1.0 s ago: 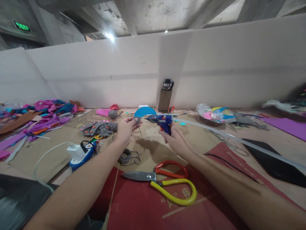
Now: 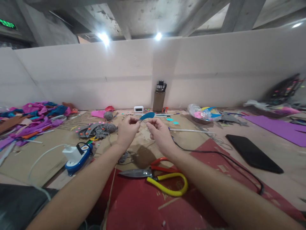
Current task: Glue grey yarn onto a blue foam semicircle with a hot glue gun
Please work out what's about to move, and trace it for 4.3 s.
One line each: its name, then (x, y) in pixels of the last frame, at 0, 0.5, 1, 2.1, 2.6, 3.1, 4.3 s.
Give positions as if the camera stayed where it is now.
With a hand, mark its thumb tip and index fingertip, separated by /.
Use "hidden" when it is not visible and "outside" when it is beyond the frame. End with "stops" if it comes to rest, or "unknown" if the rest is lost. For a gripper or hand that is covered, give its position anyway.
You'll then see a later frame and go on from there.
blue foam semicircle: (147, 116) (151, 119) (153, 119) (154, 117) (156, 118) (157, 118) (138, 117)
grey yarn strand: (143, 125) (147, 127) (148, 127) (149, 127) stops
left hand: (141, 122)/(138, 121) (147, 124)/(142, 122) (146, 122)/(143, 122) (143, 121)/(143, 121) (145, 121)/(145, 122) (144, 121)/(146, 121) (149, 125)/(148, 126)
right hand: (146, 123)/(148, 124) (149, 125)/(148, 126) (151, 124)/(150, 125) (153, 122)/(151, 125) stops

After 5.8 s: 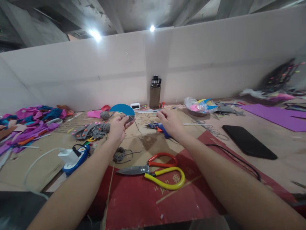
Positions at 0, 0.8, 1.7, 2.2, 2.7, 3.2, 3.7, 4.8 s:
blue hot glue gun: (160, 128) (158, 111) (151, 116) (152, 115) (153, 114) (151, 115) (150, 116) (156, 116)
right hand: (157, 113)/(157, 118) (158, 123)/(158, 118) (150, 126)/(150, 123) (150, 124)/(150, 116) (151, 123)/(151, 117) (150, 123)/(150, 116) (149, 125)/(148, 117) (154, 124)/(157, 124)

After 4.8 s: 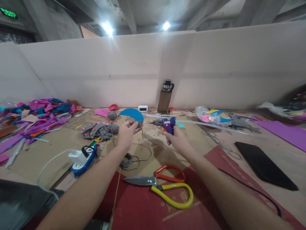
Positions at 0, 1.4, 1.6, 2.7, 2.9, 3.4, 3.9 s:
blue foam semicircle: (132, 114) (143, 118) (143, 117) (158, 120) (160, 119) (162, 119) (162, 121)
grey yarn strand: (143, 137) (157, 131) (157, 131) (156, 132) (155, 132) stops
left hand: (139, 121)/(137, 122) (149, 126)/(145, 126) (149, 126)/(145, 126) (156, 130)/(153, 126) (155, 128)/(153, 127) (153, 127)/(151, 127) (152, 127)/(149, 127)
right hand: (163, 131)/(166, 131) (158, 127)/(158, 128) (158, 127)/(157, 128) (157, 129)/(156, 130) stops

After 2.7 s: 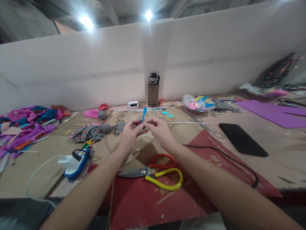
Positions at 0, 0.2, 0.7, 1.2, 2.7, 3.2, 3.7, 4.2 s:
blue foam semicircle: (144, 114) (146, 114) (149, 113) (149, 115) (138, 112) (146, 115) (146, 115) (149, 116)
grey yarn strand: (144, 127) (143, 127) (142, 126) (142, 126) (135, 131) (142, 125) stops
left hand: (144, 124)/(141, 121) (143, 123)/(141, 122) (141, 122)/(139, 122) (139, 122)/(137, 123) (130, 119)/(128, 119) (137, 120)/(135, 120) stops
right hand: (144, 123)/(144, 124) (145, 123)/(141, 124) (147, 123)/(144, 125) (146, 124)/(143, 125) (151, 124)/(153, 124) (145, 123)/(145, 125) (149, 121)/(150, 125) (147, 122)/(148, 125)

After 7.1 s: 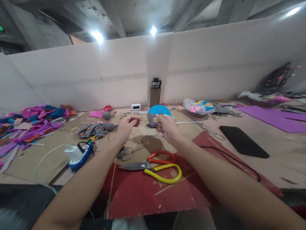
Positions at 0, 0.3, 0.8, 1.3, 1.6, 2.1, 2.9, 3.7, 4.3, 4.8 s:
blue foam semicircle: (159, 111) (157, 112) (163, 110) (161, 111) (161, 111) (157, 113) (153, 116) (137, 115) (136, 113) (126, 110)
grey yarn strand: (154, 137) (152, 138) (155, 140) (157, 141) (158, 140) (159, 139) (147, 126) (146, 125) (146, 123) (141, 125)
left hand: (139, 120)/(140, 119) (148, 125)/(146, 126) (133, 119)/(133, 125) (133, 117)/(131, 120) (137, 121)/(134, 120) (145, 122)/(146, 122) (151, 127)/(145, 125) (146, 123)/(142, 123) (144, 123)/(139, 121) (134, 116)/(132, 116)
right hand: (155, 114)/(159, 119) (153, 116)/(153, 120) (159, 113)/(158, 116) (157, 114)/(157, 117) (156, 115)/(156, 118) (153, 117)/(153, 121) (149, 122)/(148, 124) (148, 124)/(147, 124) (150, 122)/(149, 125) (148, 124)/(149, 131)

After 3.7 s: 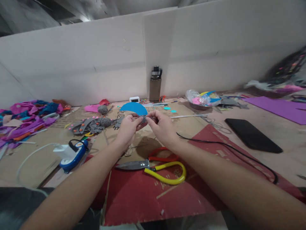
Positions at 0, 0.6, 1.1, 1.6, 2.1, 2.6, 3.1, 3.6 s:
blue foam semicircle: (134, 109) (133, 105) (122, 103) (121, 103) (125, 104) stops
blue hot glue gun: (155, 121) (155, 121) (155, 121) (159, 120) (160, 102) (152, 106) (150, 108) (150, 108)
grey yarn strand: (144, 119) (144, 117) (140, 119) (141, 129) (139, 129) stops
left hand: (145, 117)/(140, 117) (142, 117)/(136, 115) (131, 109)/(129, 110) (130, 109)/(129, 110) (133, 112)/(132, 112) stops
right hand: (148, 118)/(146, 119) (149, 116)/(148, 119) (147, 118)/(148, 126) (160, 125)/(163, 125) (158, 114)/(158, 110) (150, 116)/(151, 114) (149, 118)/(148, 111) (150, 118)/(148, 111)

